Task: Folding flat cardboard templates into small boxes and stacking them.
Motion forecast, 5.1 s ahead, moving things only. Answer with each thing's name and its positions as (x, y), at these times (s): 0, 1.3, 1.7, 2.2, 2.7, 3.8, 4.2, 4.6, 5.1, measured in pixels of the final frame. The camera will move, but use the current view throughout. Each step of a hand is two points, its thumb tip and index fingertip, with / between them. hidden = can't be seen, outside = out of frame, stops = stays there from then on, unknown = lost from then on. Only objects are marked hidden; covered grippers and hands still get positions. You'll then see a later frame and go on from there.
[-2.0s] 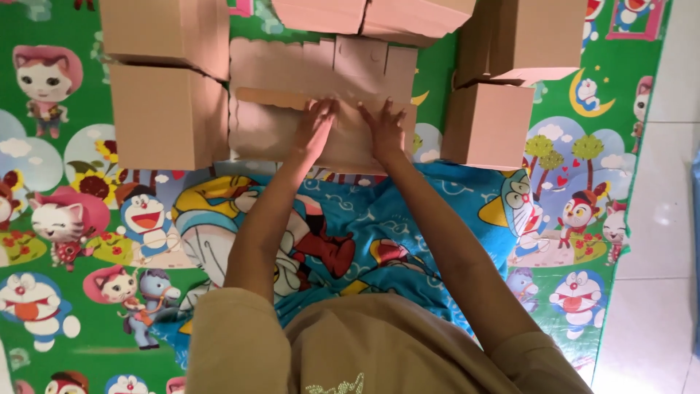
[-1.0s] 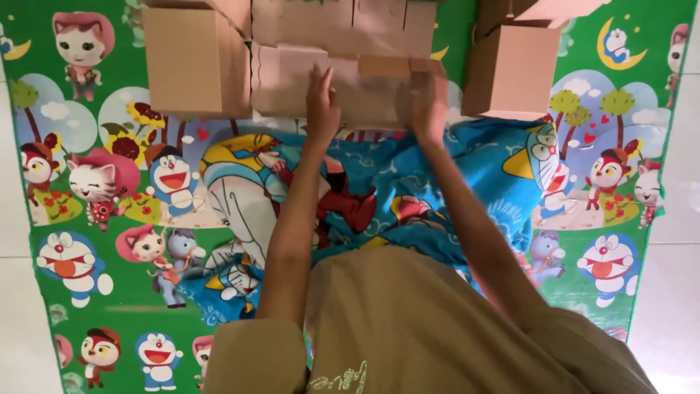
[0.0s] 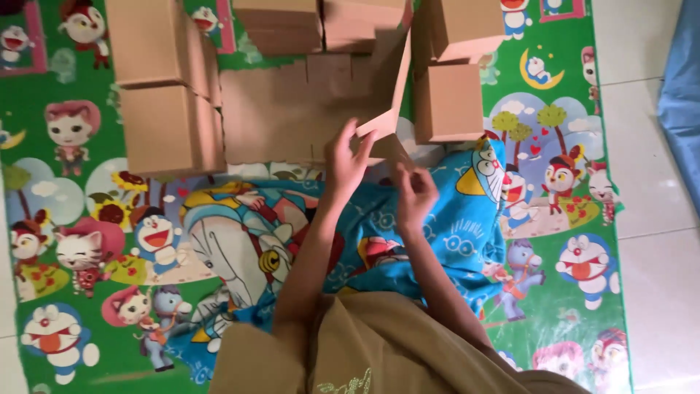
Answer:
brown cardboard box template: (385, 93) (306, 141) (311, 138) (340, 119) (317, 99) (326, 123) stops
left hand: (379, 135)/(370, 127) (360, 180)/(347, 164) (353, 174)/(347, 169) (377, 181)/(361, 167) (353, 175)/(354, 186) (372, 169)/(374, 181) (367, 175)/(371, 169) (372, 179)/(369, 167) (377, 177)/(371, 164)
right hand: (397, 167)/(401, 174) (368, 176)/(365, 170) (369, 179)/(371, 173) (352, 177)/(367, 172) (435, 128)/(425, 114) (373, 165)/(377, 165) (374, 164)/(379, 163) (370, 168)/(375, 165) (373, 173)/(373, 169)

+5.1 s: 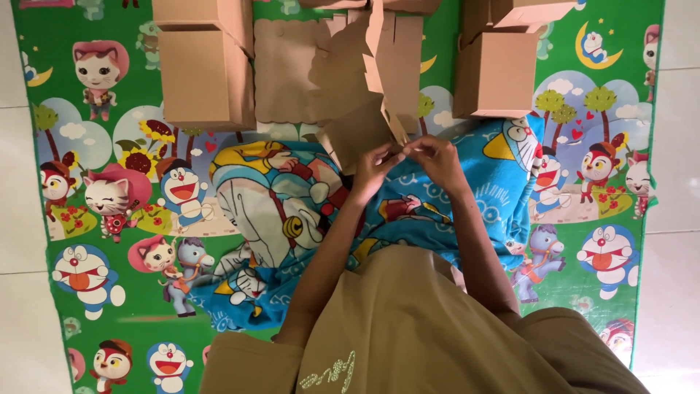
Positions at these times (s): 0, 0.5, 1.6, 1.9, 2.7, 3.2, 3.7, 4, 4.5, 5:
brown cardboard box template: (361, 96) (370, 92) (344, 113) (349, 99) (345, 137) (354, 131) (350, 139) (361, 178) (395, 78) (422, 83)
left hand: (409, 157)/(403, 143) (407, 144)/(401, 143) (390, 134)/(382, 125) (391, 132)/(388, 131) (370, 142)/(370, 126) (363, 145)/(362, 133) (354, 160)/(354, 154) (374, 160)/(377, 150) (420, 155)/(419, 125) (356, 167)/(367, 153)
right hand: (406, 153)/(407, 149) (394, 161)/(404, 150) (400, 129)/(398, 120) (401, 132)/(403, 128) (400, 135)/(397, 127) (398, 130)/(400, 132) (400, 139)/(399, 136) (399, 155)/(403, 147) (421, 133)/(427, 135) (446, 123)/(441, 137)

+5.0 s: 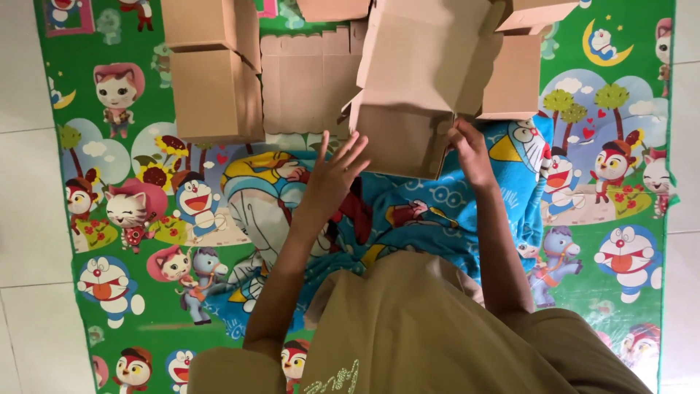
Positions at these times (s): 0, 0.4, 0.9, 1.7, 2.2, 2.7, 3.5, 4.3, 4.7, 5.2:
brown cardboard box template: (421, 88) (350, 105) (364, 128) (380, 126) (361, 120) (377, 139) (371, 130) (372, 131) (366, 110) (367, 68)
left hand: (357, 173)/(368, 159) (363, 144)/(351, 128) (395, 165)/(379, 133) (359, 126)/(358, 139) (388, 145)/(378, 135) (402, 129)/(390, 115) (386, 119)/(387, 123) (394, 130)/(384, 124) (384, 109)/(377, 111) (393, 85)/(386, 70)
right hand: (446, 127)/(442, 141) (441, 154)/(442, 114) (396, 171)/(435, 122) (415, 176)/(403, 167) (396, 154)/(417, 132) (404, 109)/(398, 103) (410, 114)/(407, 110) (401, 129)/(397, 121) (400, 131)/(398, 113) (392, 151)/(393, 133)

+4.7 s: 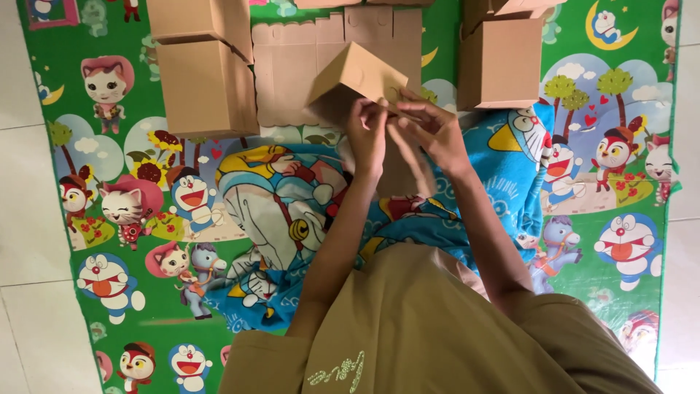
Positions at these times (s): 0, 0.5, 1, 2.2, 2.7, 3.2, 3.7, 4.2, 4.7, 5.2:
brown cardboard box template: (366, 104) (367, 61) (376, 72) (380, 70) (379, 70) (378, 74) (371, 58) (363, 93) (377, 96) (371, 86)
left hand: (385, 103)/(378, 104) (394, 77)/(387, 62) (369, 148)/(360, 126) (372, 135)/(372, 132) (370, 135)/(369, 130) (372, 146)/(380, 131) (377, 123)/(375, 123) (366, 82)/(367, 87) (399, 121)/(398, 116) (387, 123)/(384, 117)
right hand: (401, 126)/(399, 107) (394, 146)/(395, 127) (397, 129)/(406, 130) (377, 136)/(384, 135) (378, 140)/(378, 138) (378, 137)/(389, 134) (401, 135)/(417, 122) (384, 151)/(403, 122) (415, 130)/(423, 127) (417, 119)/(416, 114)

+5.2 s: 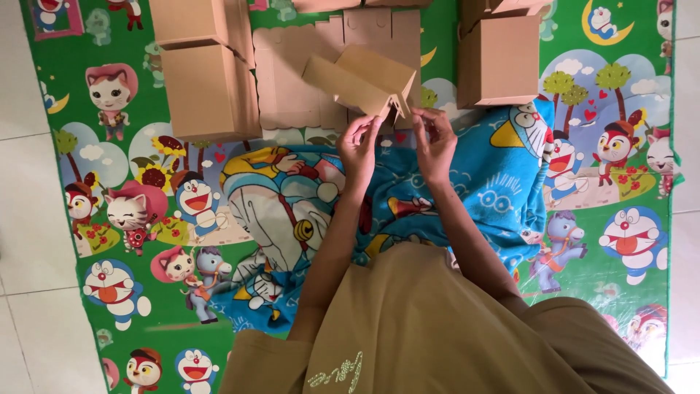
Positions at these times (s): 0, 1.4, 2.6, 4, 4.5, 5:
brown cardboard box template: (366, 85) (366, 110) (361, 98) (378, 89) (381, 89) (393, 117)
left hand: (383, 122)/(379, 116) (391, 130)/(384, 123) (385, 121)/(376, 119) (335, 108)/(355, 71) (352, 105)/(350, 99) (367, 134)/(352, 114)
right hand: (412, 117)/(411, 112) (394, 124)/(396, 121) (379, 123)/(395, 101) (412, 112)/(410, 92) (399, 116)/(405, 111) (418, 148)/(443, 123)

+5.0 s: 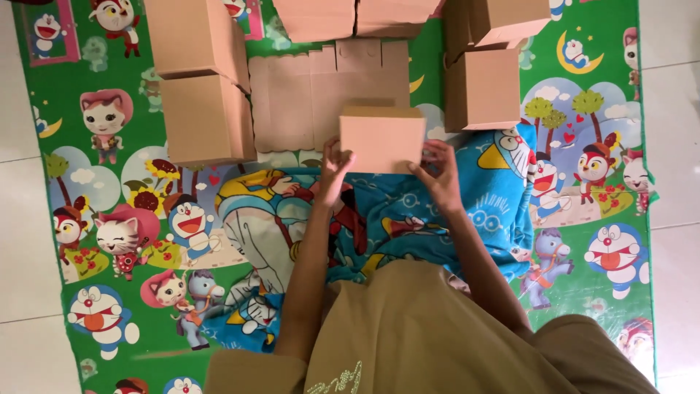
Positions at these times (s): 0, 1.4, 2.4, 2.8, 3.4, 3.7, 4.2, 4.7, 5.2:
brown cardboard box template: (382, 139) (502, 78) stops
brown cardboard box template: (326, 93) (322, 101) (346, 112) (340, 113) (337, 115) (323, 119) (330, 119) stops
left hand: (357, 155)/(342, 136) (356, 175)/(358, 164) (369, 180)/(363, 162) (374, 184)/(366, 161) (372, 184)/(363, 163) (371, 182)/(358, 161) (356, 171)/(331, 163) (384, 187)/(363, 161) (382, 184)/(363, 161)
right hand: (406, 167)/(428, 143) (415, 131)/(416, 132) (414, 140)/(410, 124) (384, 127)/(384, 106) (381, 122)/(402, 99) (354, 123)/(352, 92) (329, 140)/(339, 120) (360, 153)/(346, 139) (343, 121)/(331, 103)

